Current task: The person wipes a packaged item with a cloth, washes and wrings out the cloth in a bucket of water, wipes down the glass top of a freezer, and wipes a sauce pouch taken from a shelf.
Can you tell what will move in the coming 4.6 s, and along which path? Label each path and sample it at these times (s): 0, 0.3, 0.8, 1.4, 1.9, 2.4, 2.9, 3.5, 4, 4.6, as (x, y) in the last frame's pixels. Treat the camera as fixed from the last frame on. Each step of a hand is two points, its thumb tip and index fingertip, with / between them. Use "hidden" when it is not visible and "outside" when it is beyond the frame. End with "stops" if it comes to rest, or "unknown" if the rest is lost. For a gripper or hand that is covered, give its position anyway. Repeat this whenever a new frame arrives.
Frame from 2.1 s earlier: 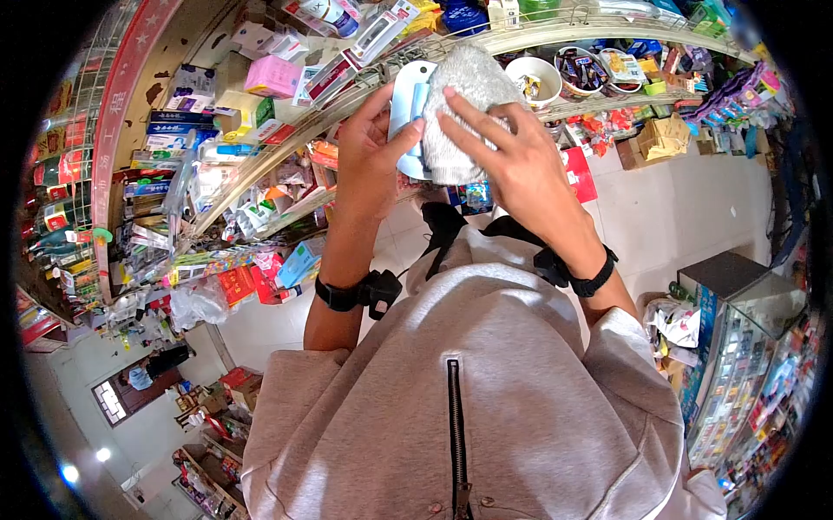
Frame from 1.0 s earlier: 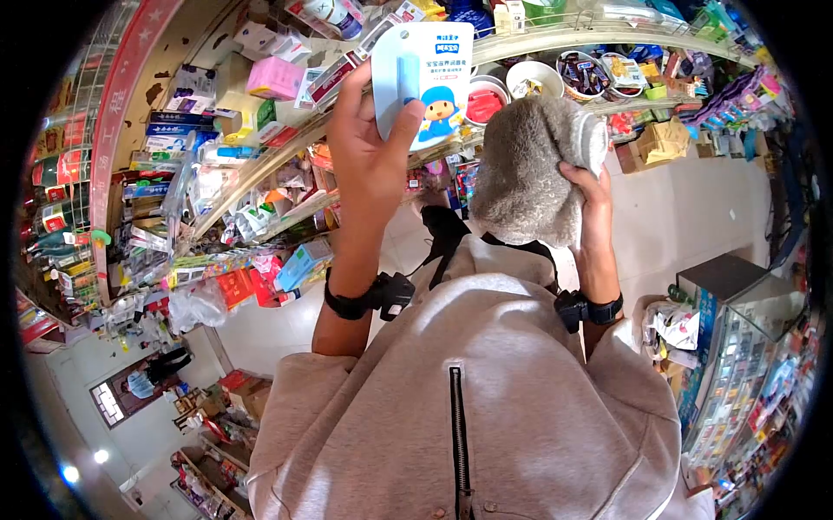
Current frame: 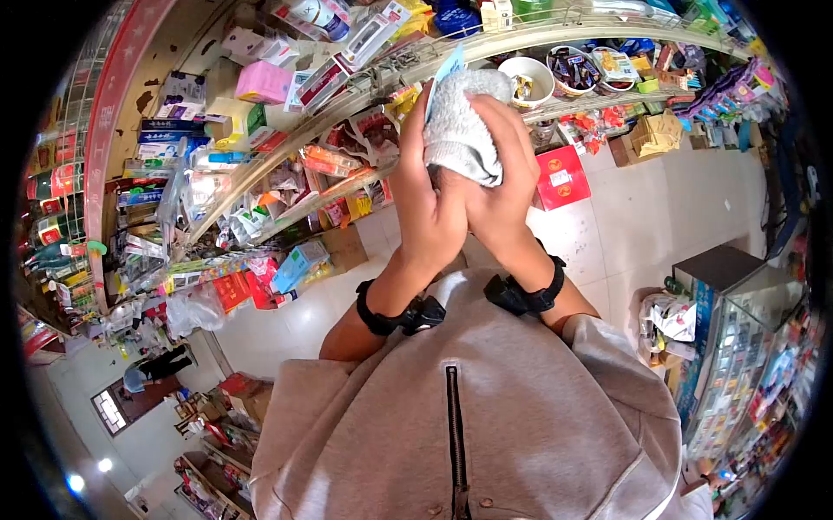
blue and white cartoon lip balm package: (448, 68) (431, 71) (423, 78) (413, 95) (413, 115) (382, 115) (407, 125) (412, 131) (427, 124) (426, 157)
grey-white cleaning cloth: (463, 127) (452, 130) (442, 124) (445, 139) (451, 158) (491, 181) (459, 169) (462, 166) (443, 162) (484, 136)
left hand: (459, 156)/(425, 93) (420, 148)/(418, 94) (389, 116)/(409, 100) (380, 105)/(404, 99) (369, 108)/(398, 94) (324, 112)/(351, 96) (358, 120)/(384, 112) (372, 132)/(398, 122) (408, 145)/(425, 149) (392, 144)/(411, 145)
right hand: (454, 154)/(468, 99) (454, 160)/(450, 105) (450, 167)/(409, 118) (443, 186)/(404, 153) (465, 205)/(427, 178) (510, 213)/(477, 173) (482, 203)/(446, 167) (487, 191)/(441, 164) (462, 190)/(427, 147) (509, 156)/(480, 109)

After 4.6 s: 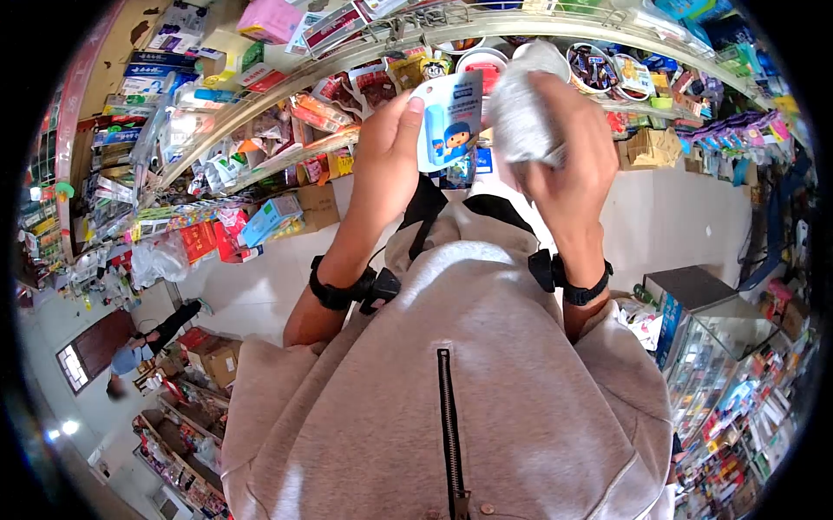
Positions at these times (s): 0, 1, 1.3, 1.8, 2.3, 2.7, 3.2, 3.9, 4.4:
blue and white cartoon lip balm package: (449, 120) (463, 174) (472, 172) (472, 130) (508, 144) (516, 148) (511, 145) (466, 115) (413, 95)
grey-white cleaning cloth: (526, 110) (492, 112) (496, 101) (541, 113) (521, 200) (522, 205) (527, 196) (513, 130) (505, 160)
left hand: (416, 98)/(433, 104) (443, 97)/(473, 101) (480, 129)/(486, 118) (444, 127)/(459, 91) (473, 113)/(466, 83) (479, 115)/(465, 93) (500, 138)/(480, 135) (481, 99)/(471, 93) (431, 108)/(440, 87)
right hand: (544, 138)/(532, 81) (502, 152)/(475, 110) (494, 136)/(484, 99) (547, 104)/(547, 77) (547, 126)/(510, 109) (541, 130)/(518, 120) (554, 120)/(512, 112) (498, 126)/(514, 81) (484, 176)/(493, 125)

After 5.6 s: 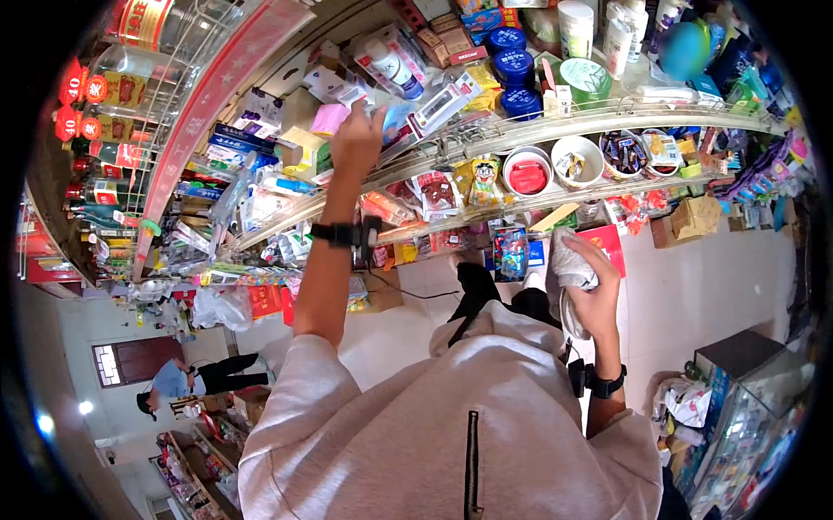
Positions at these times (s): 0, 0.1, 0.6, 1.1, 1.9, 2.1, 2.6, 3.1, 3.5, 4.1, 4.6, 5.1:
grey-white cleaning cloth: (570, 266) (573, 266) (516, 252) (477, 254) (468, 253) (453, 261) (408, 342) (364, 467) (356, 490) (344, 503) (308, 486) (301, 482)
left hand: (381, 112)/(368, 116) (406, 131)/(392, 135) (447, 209)/(489, 204) (381, 215)/(432, 203) (414, 256)/(447, 247) (403, 263)/(434, 247) (373, 356)/(396, 328) (370, 475)/(364, 453) (389, 493)/(387, 478) (361, 514)/(348, 508) (307, 497)/(315, 501) (281, 502)/(281, 506)
right hand: (570, 277)/(567, 242) (582, 268)/(585, 230) (573, 221)/(554, 212) (532, 239)/(538, 205) (509, 221)/(515, 203) (496, 229)/(504, 207) (408, 323)/(407, 308) (333, 451)/(334, 445) (314, 496)/(317, 493) (321, 495)/(315, 487) (298, 478)/(312, 474) (293, 447)/(318, 460)

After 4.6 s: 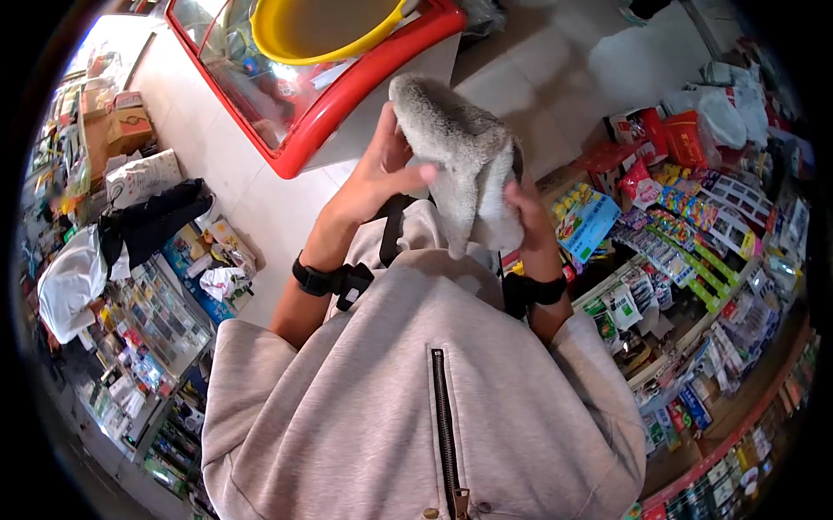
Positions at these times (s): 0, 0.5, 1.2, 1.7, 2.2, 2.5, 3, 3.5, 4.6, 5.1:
grey-white cleaning cloth: (462, 156) (488, 155) (500, 172) (449, 135) (337, 41) (320, 19) outside (397, 9) outside outside
left hand: (436, 170)/(421, 92) (504, 96)/(494, 57) (422, 81)/(416, 42) (326, 66)/(317, 47) (233, 38)/(223, 30) (221, 13)/(216, 5) outside outside (335, 16)/outside (348, 10)/outside
right hand: (499, 184)/(482, 144) (562, 150)/(494, 149) (586, 178)/(539, 172) (585, 140)/(533, 133) (510, 14)/(440, 24) outside/(433, 12) outside outside outside outside

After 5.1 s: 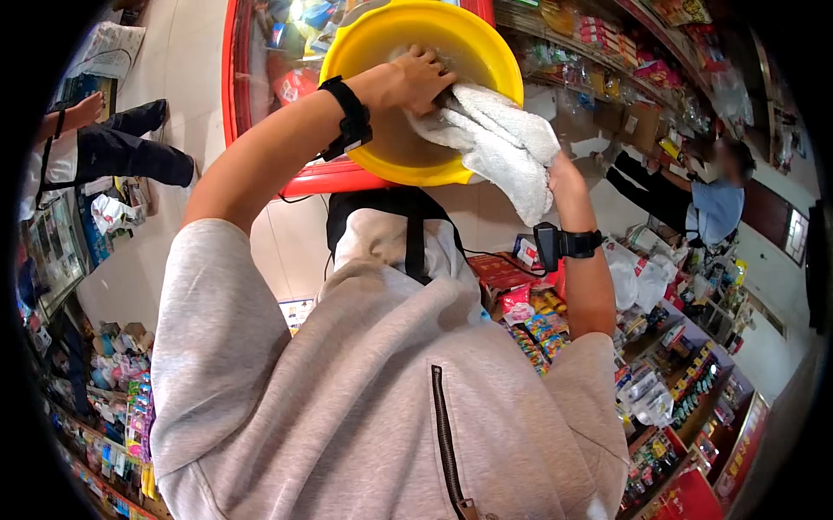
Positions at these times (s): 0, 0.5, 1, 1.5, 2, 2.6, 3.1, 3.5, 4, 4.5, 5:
grey-white cleaning cloth: (495, 140) (505, 139) (510, 142) (512, 146) (513, 147) (517, 145) (518, 143) (510, 142) (507, 140) (512, 136) (517, 136)
left hand: (432, 109)/(452, 76) (454, 94)/(458, 83) (469, 96)/(458, 91) (471, 106)/(471, 96) (475, 109)/(479, 103) (480, 103)/(466, 101) (483, 102)/(468, 98) (480, 97)/(477, 89) (473, 92)/(465, 88) (468, 89)/(447, 92) (468, 91)/(450, 92)
right hand: (530, 121)/(510, 126) (528, 121)/(508, 125) (531, 123)/(512, 124) (534, 121)/(510, 121) (535, 122)/(513, 123) (552, 141)/(534, 137) (538, 160)/(544, 145) (538, 128)/(516, 127) (535, 117)/(511, 118) (547, 123)/(528, 122) (564, 156)/(558, 137)

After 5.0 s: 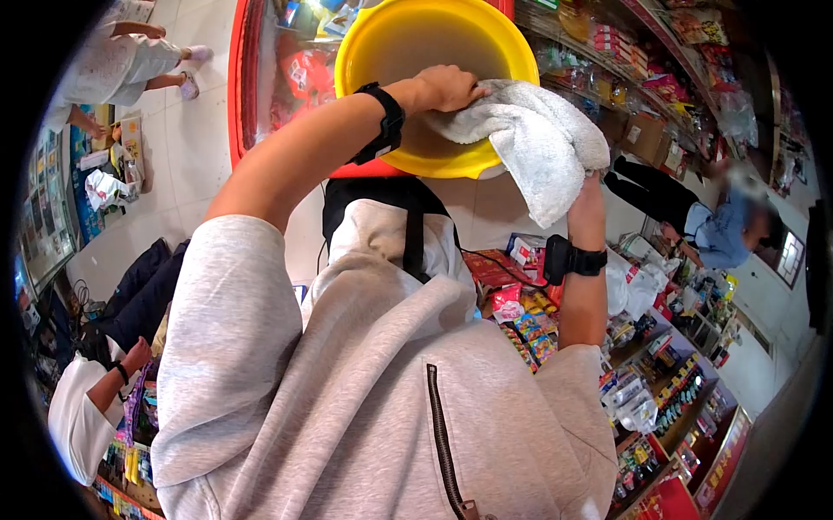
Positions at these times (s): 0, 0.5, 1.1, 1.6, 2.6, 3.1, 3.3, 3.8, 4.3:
grey-white cleaning cloth: (536, 140) (548, 139) (553, 136) (513, 140) (501, 135) (514, 128) (524, 132) (504, 133) (504, 132)
left hand: (490, 89)/(470, 88) (477, 115)/(482, 78) (474, 73)/(474, 71) (499, 66)/(497, 73) (480, 66)/(472, 71) (484, 61)/(488, 61) (479, 55)/(484, 51) (470, 63)/(469, 67) (460, 47)/(467, 53)
right hand: (582, 165)/(576, 146) (599, 160)/(584, 144) (602, 170)/(592, 156) (533, 105)/(509, 107) (490, 106)/(499, 110) (517, 110)/(513, 116) (538, 111)/(526, 115) (499, 109)/(509, 112) (501, 116)/(509, 110)

